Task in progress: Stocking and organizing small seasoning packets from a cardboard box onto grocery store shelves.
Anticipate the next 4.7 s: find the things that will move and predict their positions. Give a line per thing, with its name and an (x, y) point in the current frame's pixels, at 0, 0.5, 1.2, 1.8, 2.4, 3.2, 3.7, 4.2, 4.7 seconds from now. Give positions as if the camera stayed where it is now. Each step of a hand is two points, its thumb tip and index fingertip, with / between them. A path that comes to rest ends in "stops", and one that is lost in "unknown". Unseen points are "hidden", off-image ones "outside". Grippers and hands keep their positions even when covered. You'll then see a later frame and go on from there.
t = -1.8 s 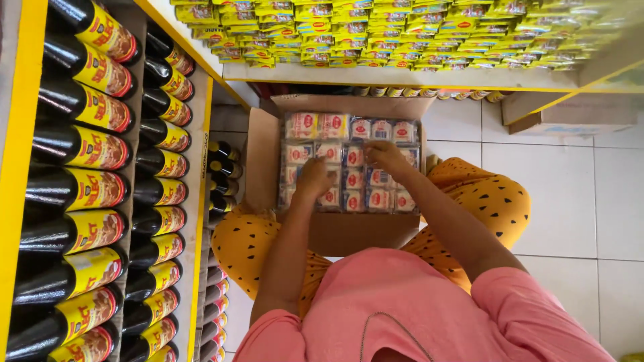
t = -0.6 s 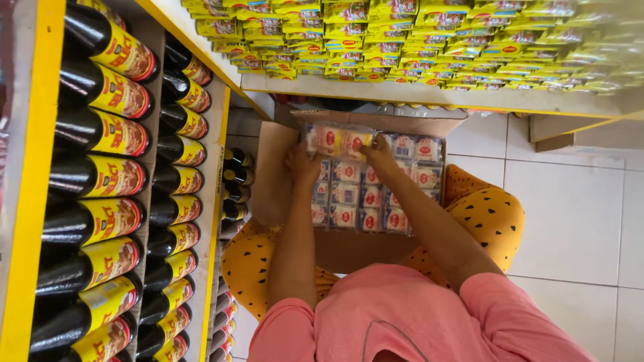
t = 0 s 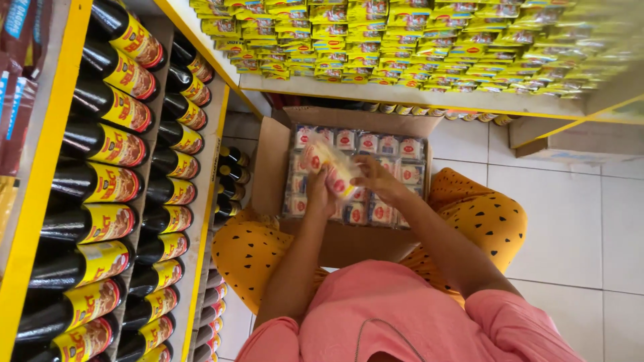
yellow-and-white seasoning packet bundle: (331, 168) (341, 176) (339, 179) (358, 165) (316, 110) outside outside outside outside
left hand: (323, 165)/(329, 161) (324, 170)/(326, 160) (331, 172)/(323, 163) (354, 191)/(341, 165) (279, 151)/(268, 119) outside outside outside outside
right hand: (357, 178)/(359, 158) (356, 168)/(356, 170) (348, 180)/(348, 162) (367, 154)/(356, 154) (351, 86)/(336, 85) outside outside outside outside

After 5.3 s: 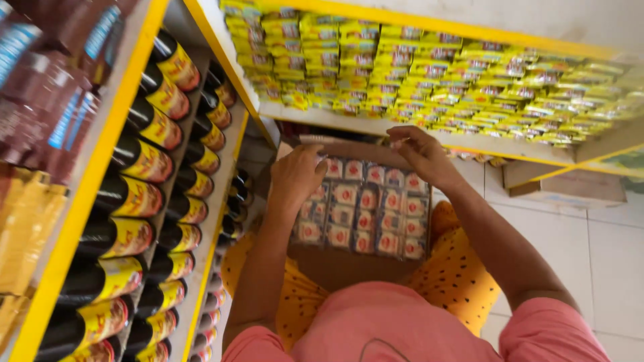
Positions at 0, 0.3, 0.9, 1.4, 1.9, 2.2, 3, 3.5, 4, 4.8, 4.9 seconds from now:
blue-and-white seasoning packet bundle: (389, 221) (389, 221) (389, 221) (399, 207) (398, 168) (399, 164) (399, 170) (387, 172) (393, 165) (378, 172) (373, 170)
left hand: (326, 163)/(318, 147) (339, 205)/(332, 193) (373, 233)/(367, 221) (387, 227)/(378, 215) (389, 202)/(377, 187) (393, 197)/(384, 176) (368, 178)/(371, 169) (352, 172)/(358, 168) (377, 185)/(368, 165) (353, 167)/(357, 164) (349, 166)/(348, 160)
right hand: (397, 145)/(391, 136) (382, 193)/(377, 187) (398, 207)/(413, 202) (400, 203)/(402, 209) (399, 184)/(395, 175) (403, 177)/(388, 165) (400, 164)/(400, 148) (394, 167)/(389, 144) (386, 173)/(388, 144) (379, 191)/(373, 187) (383, 182)/(377, 171)

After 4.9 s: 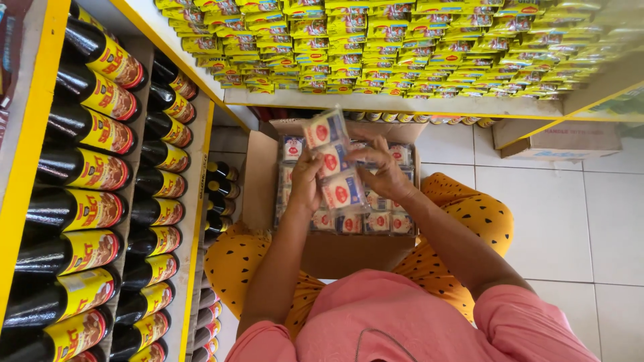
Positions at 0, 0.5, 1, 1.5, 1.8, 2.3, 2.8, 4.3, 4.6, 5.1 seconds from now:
blue-and-white seasoning packet bundle: (333, 161) (327, 156) (335, 164) (352, 184) (363, 169) (352, 151) (350, 130) outside outside outside
left hand: (321, 156)/(321, 150) (319, 154)/(307, 135) (329, 162)/(323, 141) (349, 184)/(351, 160) (346, 188)/(344, 167) (332, 168)/(330, 151) (330, 161)/(327, 133) outside outside outside
right hand: (356, 169)/(347, 159) (348, 167)/(341, 148) (348, 163)/(345, 147) (362, 152)/(358, 148) (389, 122)/(383, 127) (386, 134)/(367, 125) (365, 136)/(366, 111) outside outside outside

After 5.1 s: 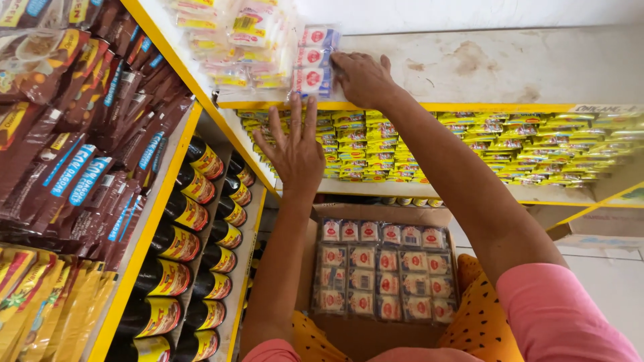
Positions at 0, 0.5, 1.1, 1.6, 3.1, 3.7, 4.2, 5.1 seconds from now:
blue-and-white seasoning packet bundle: (314, 62) hidden hidden hidden hidden hidden hidden (315, 96)
blue-and-white seasoning packet bundle: (361, 281) (361, 281) (361, 281) (361, 281) (365, 298) (383, 261) (391, 255) (381, 228)
left hand: (309, 138)/(309, 99) (325, 188)/(324, 160) (361, 305)/(348, 285) (360, 301)/(345, 288) (379, 306)/(371, 284) (382, 280)/(359, 255) (377, 274)/(368, 265) (354, 258)/(347, 238)
right hand: (340, 76)/(335, 55) (366, 139)/(360, 119) (387, 280)/(383, 273) (375, 302)/(374, 292) (384, 308)/(376, 292) (388, 260)/(383, 251) (398, 250)/(396, 236) (395, 237)/(385, 202)

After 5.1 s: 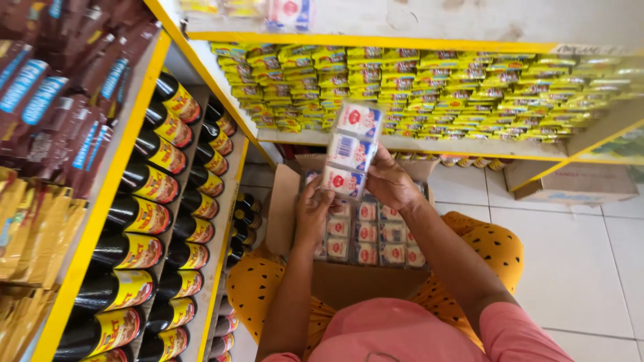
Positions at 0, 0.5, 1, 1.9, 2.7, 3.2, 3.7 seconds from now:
blue-and-white seasoning packet bundle: (351, 151) (288, 19) outside outside hidden hidden hidden
left hand: (331, 192)/(325, 175) (276, 81)/(267, 68) (277, 9)/outside (287, 9)/outside (313, 181)/(299, 166) (307, 235)/(297, 226) (314, 232)/(306, 224)
right hand: (369, 168)/(362, 135) (314, 44)/(308, 14) (309, 30)/outside (309, 21)/outside (369, 195)/(361, 179) (332, 246)/(331, 235) (324, 241)/(325, 228)

